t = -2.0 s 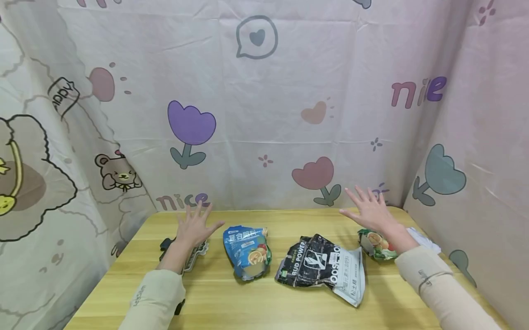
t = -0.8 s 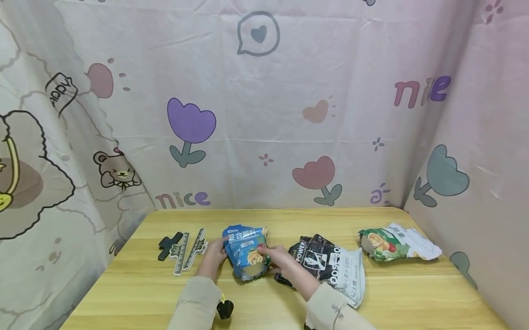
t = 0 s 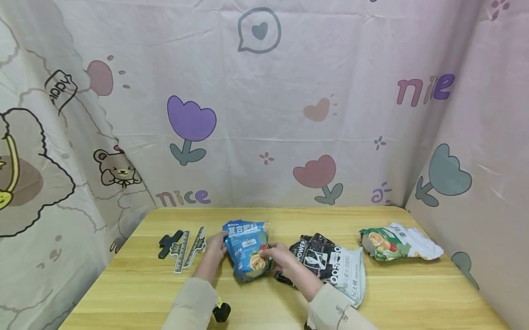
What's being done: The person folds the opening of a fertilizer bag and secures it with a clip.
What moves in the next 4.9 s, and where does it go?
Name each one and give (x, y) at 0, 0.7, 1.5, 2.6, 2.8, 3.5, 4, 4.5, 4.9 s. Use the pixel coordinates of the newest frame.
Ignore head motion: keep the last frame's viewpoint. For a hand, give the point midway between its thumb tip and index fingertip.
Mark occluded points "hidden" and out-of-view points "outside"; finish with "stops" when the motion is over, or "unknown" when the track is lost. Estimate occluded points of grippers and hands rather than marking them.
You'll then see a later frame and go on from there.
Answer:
left hand: (220, 235) (225, 224) (220, 219) (210, 233) (209, 234) (210, 232) (217, 231) (222, 236) (223, 237)
right hand: (256, 254) (261, 249) (255, 248) (252, 247) (253, 243) (251, 236) stops

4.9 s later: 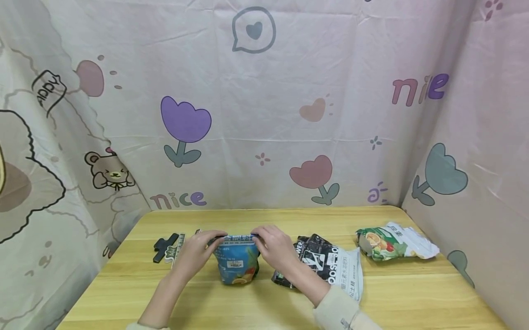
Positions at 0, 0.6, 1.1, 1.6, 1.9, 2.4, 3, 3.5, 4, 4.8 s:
left hand: (219, 240) (220, 240) (220, 240) (218, 238) (218, 238) (210, 240) (210, 240) (230, 240) (231, 240) (222, 241)
right hand: (245, 238) (237, 240) (237, 239) (238, 237) (237, 238) (248, 239) (247, 239) (234, 240) (233, 239) (240, 241)

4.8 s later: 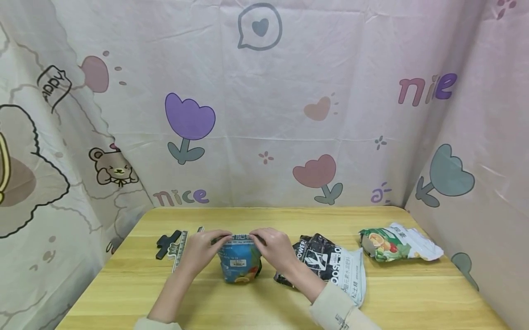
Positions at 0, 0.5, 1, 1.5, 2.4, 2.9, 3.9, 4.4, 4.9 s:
left hand: (225, 239) (224, 237) (217, 240) (217, 238) (210, 239) (206, 240) (230, 238) stops
right hand: (243, 239) (243, 238) (249, 238) (250, 239) (255, 239) (259, 240) (235, 238) stops

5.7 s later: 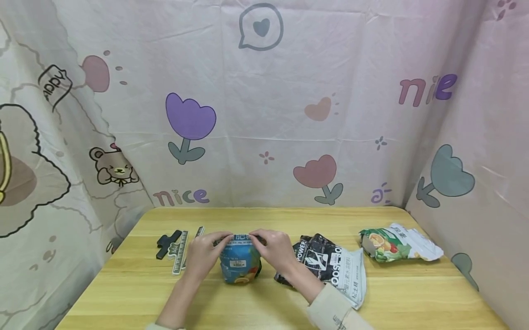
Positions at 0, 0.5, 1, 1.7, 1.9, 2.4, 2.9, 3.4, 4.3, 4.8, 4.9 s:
left hand: (225, 239) (222, 238) (220, 239) (217, 239) (214, 240) (212, 241) (208, 241) (207, 243) (207, 242) (167, 231) (158, 233)
right hand: (244, 239) (247, 240) (250, 240) (252, 240) (256, 239) (257, 240) (258, 240) (253, 244) stops

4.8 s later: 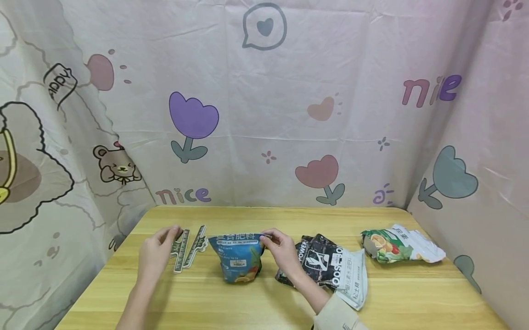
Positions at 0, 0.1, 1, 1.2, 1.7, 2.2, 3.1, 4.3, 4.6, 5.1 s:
white piano-pattern clip: (180, 249) (180, 249) (180, 250) (180, 249) (177, 251) (180, 230) (193, 199) (227, 212) (232, 218) (245, 225)
left hand: (169, 229) (160, 231) (163, 251) (163, 252) (166, 246) (162, 228) (173, 201) (210, 211) (219, 217) (234, 226)

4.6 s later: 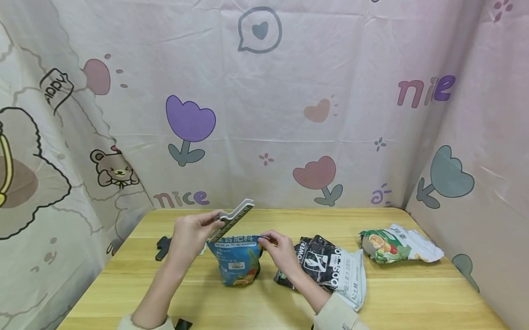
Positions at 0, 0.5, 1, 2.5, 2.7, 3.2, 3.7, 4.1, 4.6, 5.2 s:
blue fertilizer bag: (237, 260) (238, 261) (239, 262) (239, 262) (238, 262) (239, 262) (238, 262) (239, 258) (241, 250) (239, 248)
white piano-pattern clip: (229, 221) (242, 228) (244, 236) (239, 238) (238, 239) (238, 238) (237, 237) (239, 231) (242, 220) (241, 217)
left hand: (216, 220) (232, 228) (235, 239) (234, 235) (214, 228) (216, 263) (222, 263) (224, 259) stops
right hand: (253, 241) (254, 242) (256, 244) (253, 246) (249, 253) (245, 262) (243, 263) (244, 258) (244, 253) (241, 256)

